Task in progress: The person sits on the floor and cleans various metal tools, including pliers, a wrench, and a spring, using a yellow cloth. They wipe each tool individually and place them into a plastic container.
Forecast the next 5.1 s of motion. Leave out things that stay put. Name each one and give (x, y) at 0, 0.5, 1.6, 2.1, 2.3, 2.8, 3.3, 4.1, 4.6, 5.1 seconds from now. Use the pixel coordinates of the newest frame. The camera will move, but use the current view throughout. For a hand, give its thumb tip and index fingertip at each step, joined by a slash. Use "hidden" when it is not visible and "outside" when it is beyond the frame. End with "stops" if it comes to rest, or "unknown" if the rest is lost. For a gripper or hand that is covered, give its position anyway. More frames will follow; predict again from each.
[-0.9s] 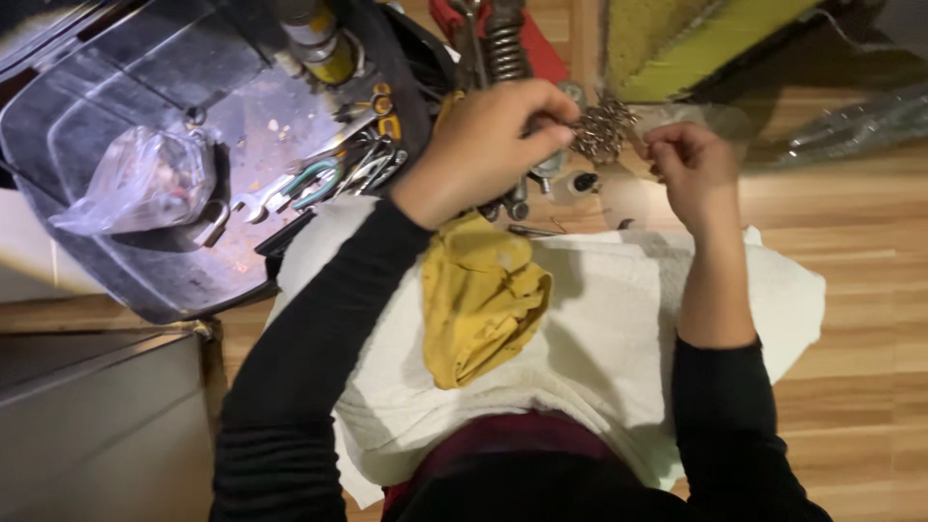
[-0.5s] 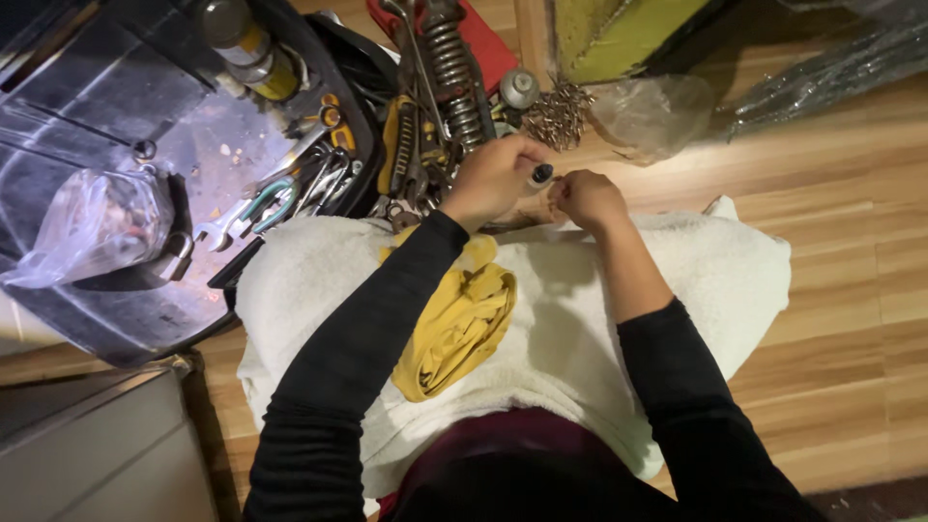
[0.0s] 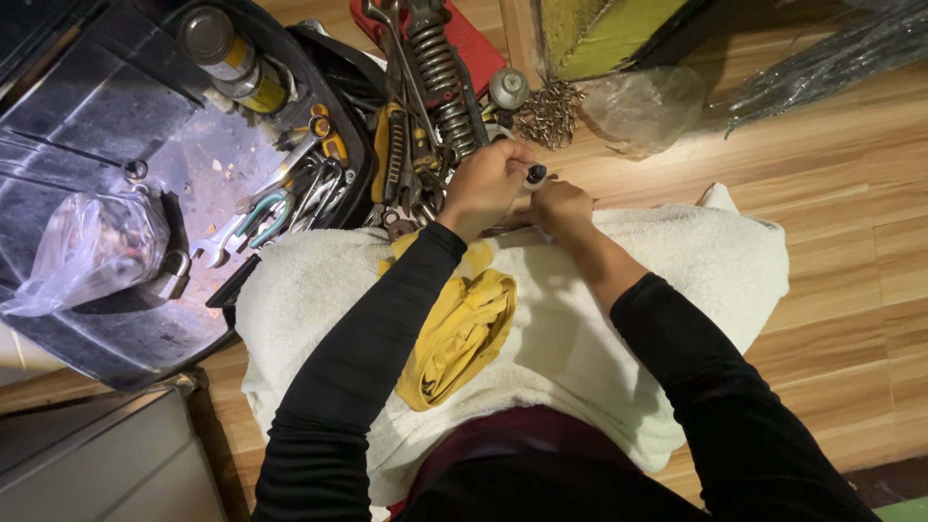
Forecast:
clear empty plastic bag: (642, 109) (642, 109) (639, 107) (609, 106) (615, 118) (529, 102) (527, 130) (549, 132) (535, 130) (543, 138)
left hand: (518, 170)/(525, 159) (515, 168)/(525, 154) (531, 164)/(536, 151) (567, 200)/(580, 195) (549, 171)/(571, 138) (510, 106)/(482, 70) (495, 130)/(494, 89) (496, 118)/(473, 102) (498, 110)/(496, 81) (491, 155)/(506, 109)
right hand: (517, 216)/(542, 207) (569, 178)/(580, 166) (620, 109)/(632, 104) (664, 80)/(669, 79) (671, 71)/(673, 74) (612, 116)/(618, 113) (545, 129)/(553, 123) (612, 83)/(611, 78) (579, 103)/(579, 101) (595, 84)/(599, 84)

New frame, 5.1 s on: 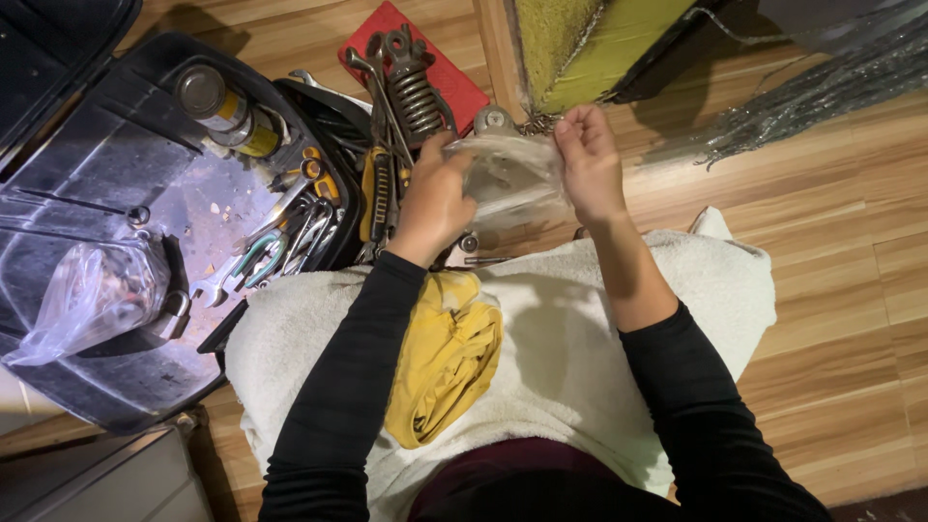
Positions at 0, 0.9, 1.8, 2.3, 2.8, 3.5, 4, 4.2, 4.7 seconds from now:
clear empty plastic bag: (510, 177) (495, 172) (488, 160) (478, 160) (489, 160) (488, 158) (489, 159) (487, 158) (482, 163)
left hand: (463, 194)/(475, 149) (461, 188)/(465, 144) (460, 197)/(453, 139) (461, 200)/(456, 147) (461, 198)/(455, 145) (455, 194)/(446, 140) (457, 196)/(451, 140) stops
right hand: (561, 121)/(565, 122) (531, 162)/(522, 154) (584, 154)/(585, 154) (492, 173)/(488, 166) (554, 127)/(553, 120) (546, 168)/(568, 144) (565, 157)/(568, 152) (570, 148)/(569, 145) (515, 154)/(513, 146)

